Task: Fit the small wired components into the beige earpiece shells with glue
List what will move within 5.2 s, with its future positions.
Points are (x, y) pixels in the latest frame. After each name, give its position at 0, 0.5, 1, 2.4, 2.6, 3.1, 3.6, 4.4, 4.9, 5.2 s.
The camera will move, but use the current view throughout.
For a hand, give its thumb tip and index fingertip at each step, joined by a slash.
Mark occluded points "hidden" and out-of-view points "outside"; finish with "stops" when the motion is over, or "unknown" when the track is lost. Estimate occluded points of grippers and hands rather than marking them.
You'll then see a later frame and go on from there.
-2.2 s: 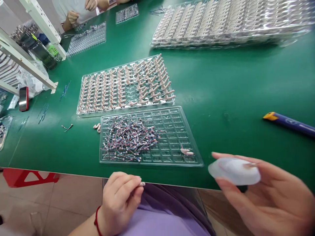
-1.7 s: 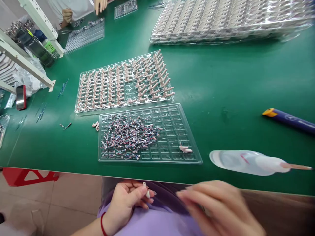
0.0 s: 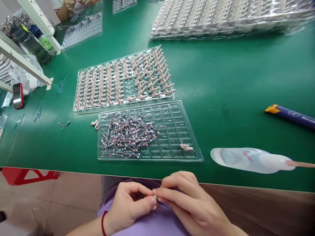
beige earpiece shell: (155, 199) (149, 188) (149, 187) (126, 93) (125, 95) hidden hidden hidden hidden hidden
beige earpiece shell: (94, 123) (94, 123) (94, 123) (94, 123) (94, 123) (94, 123) (84, 130) (133, 165) (133, 172) (134, 173)
small wired component: hidden hidden hidden hidden hidden hidden (135, 156) (137, 176) (148, 182) (150, 180)
left hand: (159, 200)/(156, 203) (150, 184)/(150, 187) (151, 183)/(149, 189) (124, 92)/(126, 90) (126, 94)/(128, 94) (89, 119)/(88, 119) (84, 134)/(82, 138) (137, 180)/(134, 173) (134, 182)/(132, 182) (139, 189)/(129, 179)
right hand: (168, 190)/(155, 194) (160, 189)/(153, 190) (159, 186)/(153, 189) (174, 174)/(169, 174) (174, 173)/(169, 173) (177, 177)/(172, 174) (142, 155)/(137, 160) (140, 176)/(139, 180) (162, 180)/(157, 186) (169, 184)/(163, 191)

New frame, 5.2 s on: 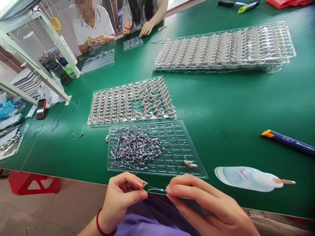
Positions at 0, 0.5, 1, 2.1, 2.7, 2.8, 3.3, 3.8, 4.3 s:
beige earpiece shell: (144, 184) (145, 187) (148, 192) (153, 196) (155, 201) (155, 201) (154, 201) (154, 205) (157, 208)
small wired component: (158, 190) (161, 194) (162, 193) (161, 195) (163, 197) (163, 197) (163, 197) (163, 200) (161, 202)
left hand: (148, 198)/(139, 188) (152, 200)/(141, 191) (155, 206)/(146, 198) (157, 201)/(154, 192) (159, 201)/(154, 203) (159, 200)/(154, 202) (158, 199)/(153, 203) (157, 198)/(152, 204) (161, 201)/(156, 207)
right hand: (176, 194)/(170, 198) (177, 201)/(169, 202) (173, 197)/(171, 199) (173, 199)/(167, 200) (174, 201)/(170, 206) (174, 201)/(169, 206) (174, 199)/(169, 202) (171, 200)/(167, 204) (167, 204)/(163, 208)

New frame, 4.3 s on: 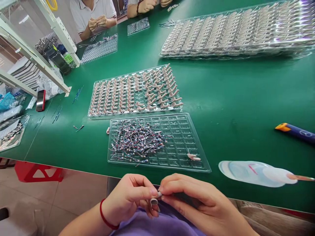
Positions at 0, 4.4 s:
small wired component: (160, 193) (152, 187)
right hand: (166, 195)/(162, 199) (191, 200)/(187, 200)

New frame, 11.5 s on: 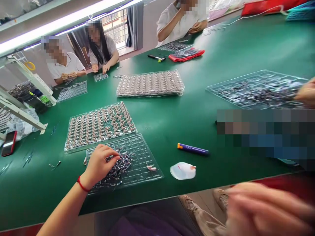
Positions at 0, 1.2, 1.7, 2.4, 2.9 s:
left hand: (119, 157)/(119, 159) (105, 120)/(103, 118) stops
right hand: (215, 194)/(224, 189) (132, 159)/(131, 165) (129, 161)/(127, 164) stops

